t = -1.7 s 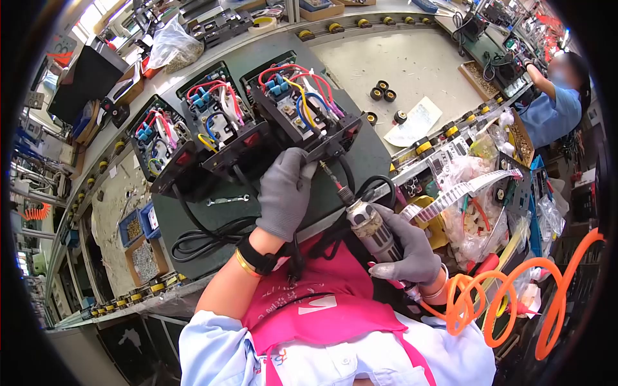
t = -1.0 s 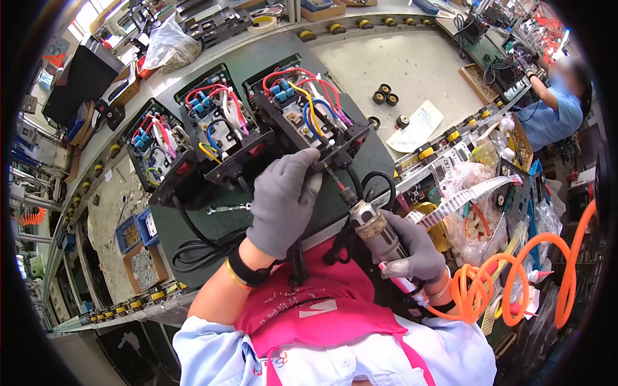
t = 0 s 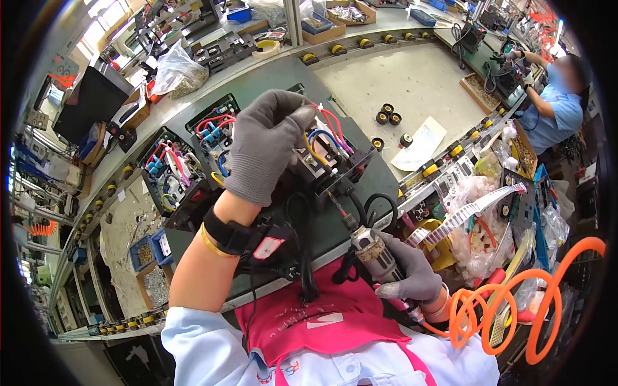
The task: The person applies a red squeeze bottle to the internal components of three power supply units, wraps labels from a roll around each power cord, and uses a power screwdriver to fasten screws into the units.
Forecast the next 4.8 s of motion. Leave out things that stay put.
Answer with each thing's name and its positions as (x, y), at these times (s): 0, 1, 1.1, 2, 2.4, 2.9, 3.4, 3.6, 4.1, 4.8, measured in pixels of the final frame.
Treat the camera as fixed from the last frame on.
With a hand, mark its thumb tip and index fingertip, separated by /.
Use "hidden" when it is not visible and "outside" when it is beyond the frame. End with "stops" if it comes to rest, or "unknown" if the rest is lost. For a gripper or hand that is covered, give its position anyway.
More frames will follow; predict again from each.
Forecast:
left hand: (307, 111)/(305, 103) (314, 189)/(321, 180) (316, 189)/(321, 181) (322, 219)/(322, 184) (310, 233)/(309, 187) (153, 282)/(149, 277) (161, 282)/(158, 280) (159, 284)/(160, 285) (155, 285)/(157, 285) (157, 275)/(162, 274)
right hand: (378, 296)/(371, 234) (375, 290)/(371, 240) (375, 290)/(370, 240) (370, 294)/(370, 241) (363, 295)/(369, 240) (364, 291)/(380, 232) stops

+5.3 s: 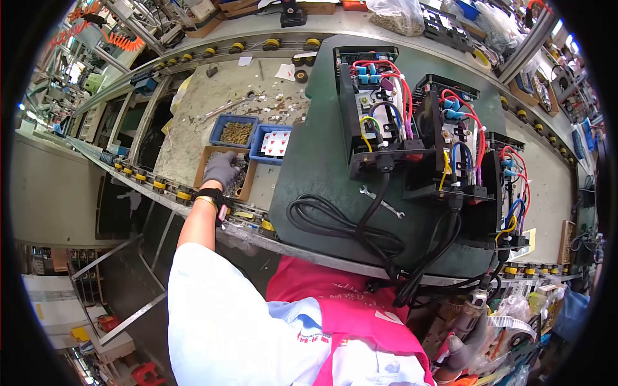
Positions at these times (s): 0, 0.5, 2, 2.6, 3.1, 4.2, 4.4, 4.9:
left hand: (236, 169)/(233, 161) (225, 165)/(226, 162) (494, 241)/(500, 241) (490, 242)/(495, 240) (489, 242)/(499, 242) (488, 259)/(493, 243) (487, 258)/(493, 243) (478, 233)/(479, 220)

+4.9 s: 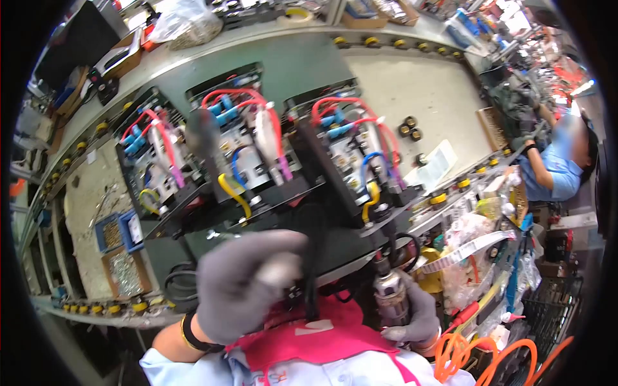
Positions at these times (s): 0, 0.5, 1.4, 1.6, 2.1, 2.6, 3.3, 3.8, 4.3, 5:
silver pneumatic screwdriver: (390, 296) (392, 295) (392, 297) (393, 297) (395, 298) (396, 298) (412, 315) (442, 295) (452, 281) (477, 230)
left hand: (284, 265)/(290, 237) (349, 240)/(381, 210) (341, 247)/(379, 215) (340, 249)/(374, 217) (348, 244)/(375, 220) (361, 239)/(374, 222) (359, 235)/(371, 217) (226, 299)/(216, 265) (231, 277)/(225, 259) (246, 283)/(244, 266)
right hand: (386, 337)/(389, 274) (384, 335)/(390, 270) (385, 335)/(389, 274) (387, 337)/(390, 274) (387, 336)/(392, 272) (386, 332)/(395, 269) (399, 347)/(404, 284) (450, 277)/(433, 273) (462, 262)/(443, 260) (483, 289)/(491, 283)

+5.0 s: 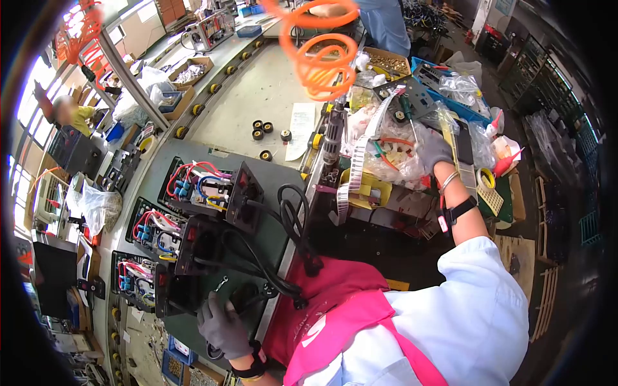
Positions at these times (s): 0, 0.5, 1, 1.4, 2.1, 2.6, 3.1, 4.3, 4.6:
green-handled screwdriver: (409, 118) (426, 114) (182, 142) (172, 162) (192, 185) (173, 191) (136, 230) (109, 247) (127, 286)
left hand: (225, 303)/(212, 293) (230, 306)/(217, 296) (218, 333)/(204, 329) (224, 324)/(209, 321) stops
right hand: (418, 143)/(420, 133) (444, 129)/(437, 131) (265, 199)/(243, 171) (240, 203)/(220, 185) (248, 200)/(223, 183) (233, 208)/(206, 195) (191, 250)/(169, 237) (157, 259)/(131, 248) (160, 285)/(140, 278)

